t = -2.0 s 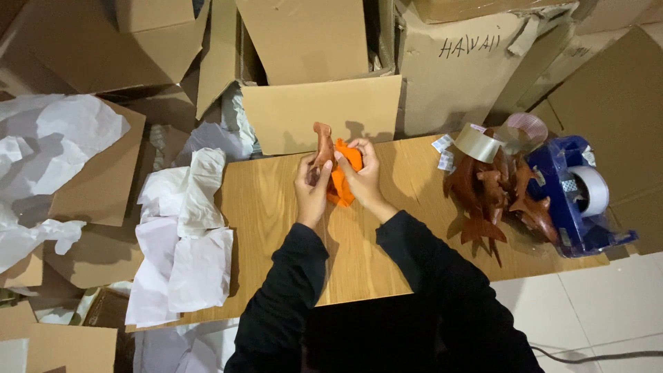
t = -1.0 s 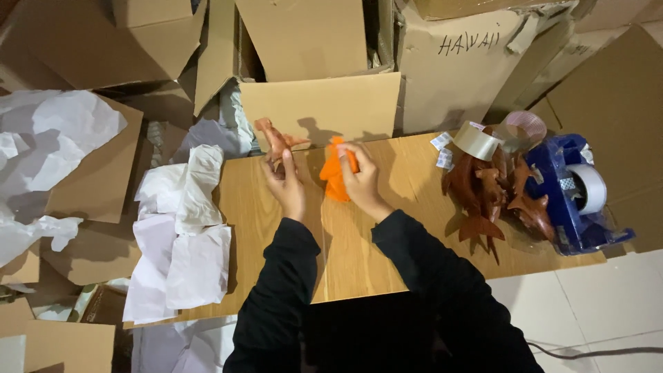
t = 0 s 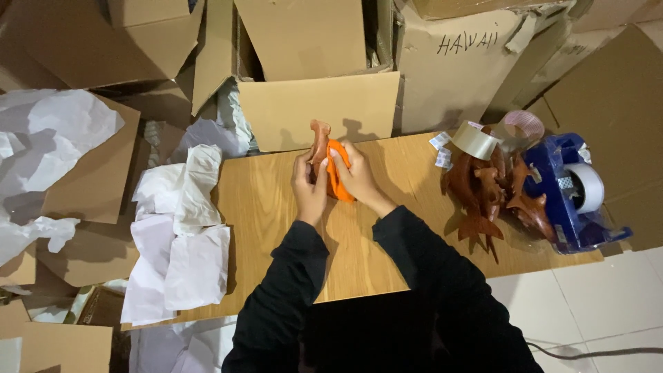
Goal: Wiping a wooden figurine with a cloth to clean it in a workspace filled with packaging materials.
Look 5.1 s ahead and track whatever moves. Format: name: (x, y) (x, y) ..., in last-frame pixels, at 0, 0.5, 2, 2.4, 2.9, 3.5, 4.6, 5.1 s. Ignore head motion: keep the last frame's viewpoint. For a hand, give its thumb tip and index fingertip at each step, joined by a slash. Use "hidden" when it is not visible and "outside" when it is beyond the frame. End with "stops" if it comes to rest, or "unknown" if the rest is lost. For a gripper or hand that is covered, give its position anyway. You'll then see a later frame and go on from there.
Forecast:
wooden hammerhead shark figurine: (318, 151) (316, 152) (334, 154) (337, 150) (304, 146) (307, 148) stops
orange cloth: (339, 171) (336, 168) (350, 162) (353, 165) (341, 171) (343, 171) (344, 175) (345, 177)
left hand: (324, 162)/(317, 155) (324, 161)/(316, 152) (334, 171)/(332, 156) (328, 163)/(319, 151) (315, 152)/(306, 144) (315, 155)/(308, 148) (310, 155)/(307, 146) (302, 153)/(303, 146)
right hand: (331, 151)/(331, 153) (331, 152)/(330, 153) (347, 139)/(345, 137) (363, 132)/(359, 138) (336, 143)/(335, 151) (339, 141)/(336, 145) (340, 145)/(338, 157) (331, 154)/(341, 170)

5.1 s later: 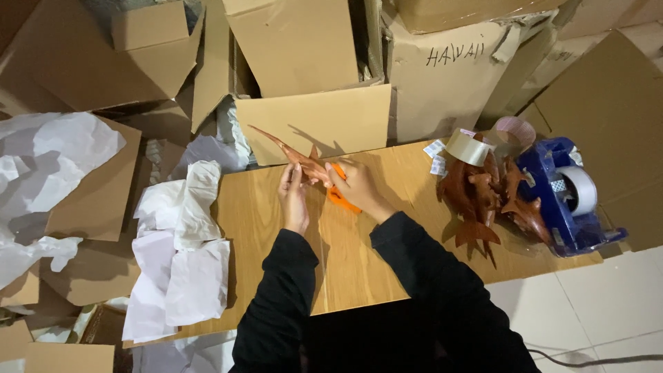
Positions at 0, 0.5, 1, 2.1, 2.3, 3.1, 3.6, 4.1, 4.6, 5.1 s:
wooden hammerhead shark figurine: (305, 164) (323, 170) (323, 170) (317, 170) (316, 169) (318, 165) (321, 173) (313, 165) (315, 165) (320, 167)
orange cloth: (341, 189) (345, 171) (344, 187) (350, 175) (339, 173) (331, 181) (336, 180) (315, 159) (319, 162) (338, 161)
left hand: (299, 166)/(300, 160) (319, 171)/(317, 163) (315, 169)/(317, 162) (312, 169)/(311, 164) (314, 168)/(312, 163) (318, 175)/(318, 160) (315, 180)/(322, 171) (313, 172)/(315, 162) (324, 178)/(318, 159) (340, 184)/(323, 165)
right hand: (327, 167)/(336, 182) (356, 154)/(352, 142) (328, 166)/(327, 160) (356, 141)/(351, 145) (345, 147)/(340, 145) (325, 175)/(321, 173) (321, 179)/(326, 177) (323, 178)/(310, 170) (324, 178)/(316, 173) (333, 160)/(335, 144)

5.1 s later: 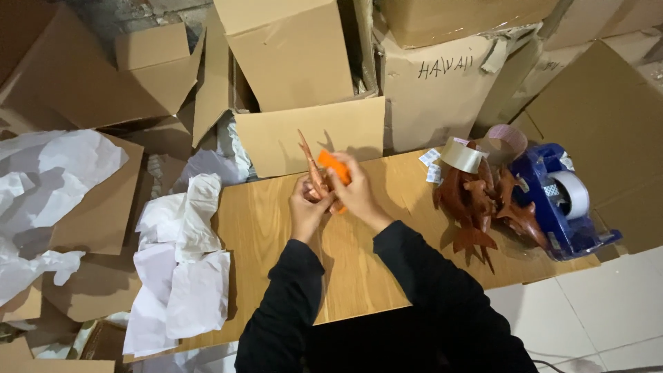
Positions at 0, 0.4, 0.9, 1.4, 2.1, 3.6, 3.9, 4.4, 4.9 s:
wooden hammerhead shark figurine: (317, 178) (321, 190) (326, 201) (344, 194) (336, 193) (328, 189) (327, 187) (313, 184) (326, 185)
orange cloth: (335, 172) (321, 165) (317, 179) (356, 146) (363, 167) (347, 175) (348, 176) (338, 183) (346, 190)
left hand: (338, 194)/(320, 176) (333, 199)/(322, 181) (333, 203)/(327, 193) (342, 216)/(346, 197) (338, 205)/(342, 186) (333, 190)/(335, 181) (336, 188)/(334, 182) (321, 184)/(307, 183) (334, 194)/(319, 187)
right hand: (330, 170)/(331, 156) (323, 185)/(308, 177) (324, 188)/(308, 186) (367, 153)/(355, 150) (378, 135)/(378, 133) (345, 168)/(344, 157) (345, 169)/(344, 157) (330, 174)/(333, 161) (322, 191)/(326, 179)

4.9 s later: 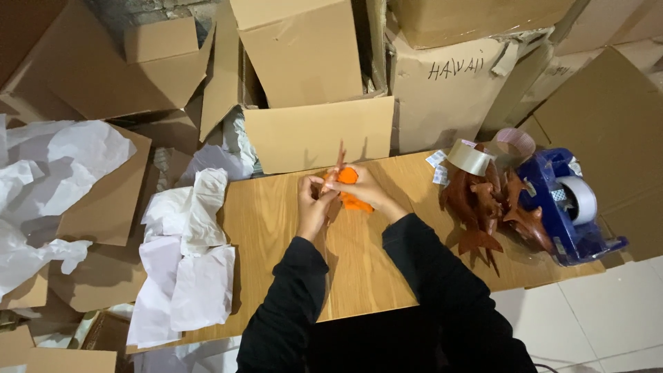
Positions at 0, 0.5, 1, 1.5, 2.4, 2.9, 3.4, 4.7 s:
orange cloth: (350, 186) (355, 186) (347, 194) (347, 189) (351, 187) (355, 179) (343, 173) (357, 177)
left hand: (337, 191)/(323, 183) (336, 189)/(323, 182) (333, 195)/(321, 184) (336, 190)/(305, 170) (337, 189)/(305, 170) (335, 188)/(300, 171) (331, 189)/(304, 170) (336, 192)/(311, 178)
right hand: (326, 187)/(330, 175) (330, 180)/(338, 168) (318, 186)/(324, 187) (324, 181)/(329, 176) (328, 180)/(337, 173) (376, 150)/(361, 144) (346, 174)/(344, 152) (352, 155)/(359, 144)

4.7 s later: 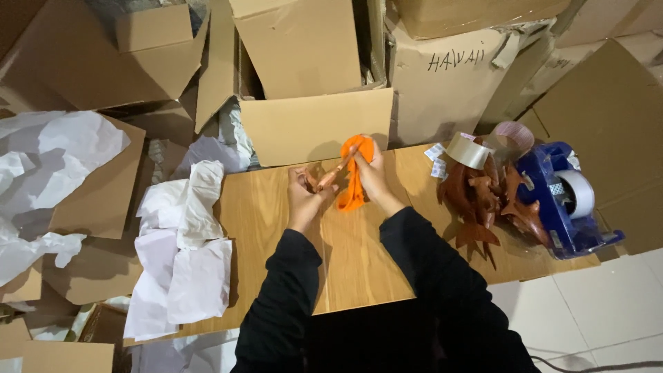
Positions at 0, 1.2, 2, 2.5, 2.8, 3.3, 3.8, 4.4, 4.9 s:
wooden hammerhead shark figurine: (328, 177) (324, 179) (318, 184) (313, 164) (304, 163) (320, 169) (316, 170) (327, 178) (328, 177)
orange cloth: (355, 170) (382, 150) (329, 181) (332, 181) (329, 184) (334, 186) (361, 167) (340, 165) (339, 164)
left hand: (334, 185)/(309, 171) (320, 189)/(303, 165) (318, 193)/(294, 160) (325, 169)/(315, 157) (313, 170)/(310, 173) (328, 177)/(327, 169) (319, 171)/(309, 157) (330, 178)/(329, 174) (331, 177)/(334, 173)
right hand: (350, 148)/(357, 136) (384, 133)/(401, 120) (340, 193)/(326, 169) (324, 178)/(324, 157) (324, 176)/(321, 159) (330, 172)/(329, 155) (379, 140)/(385, 142) (341, 165)/(338, 152) (341, 167)/(338, 152)

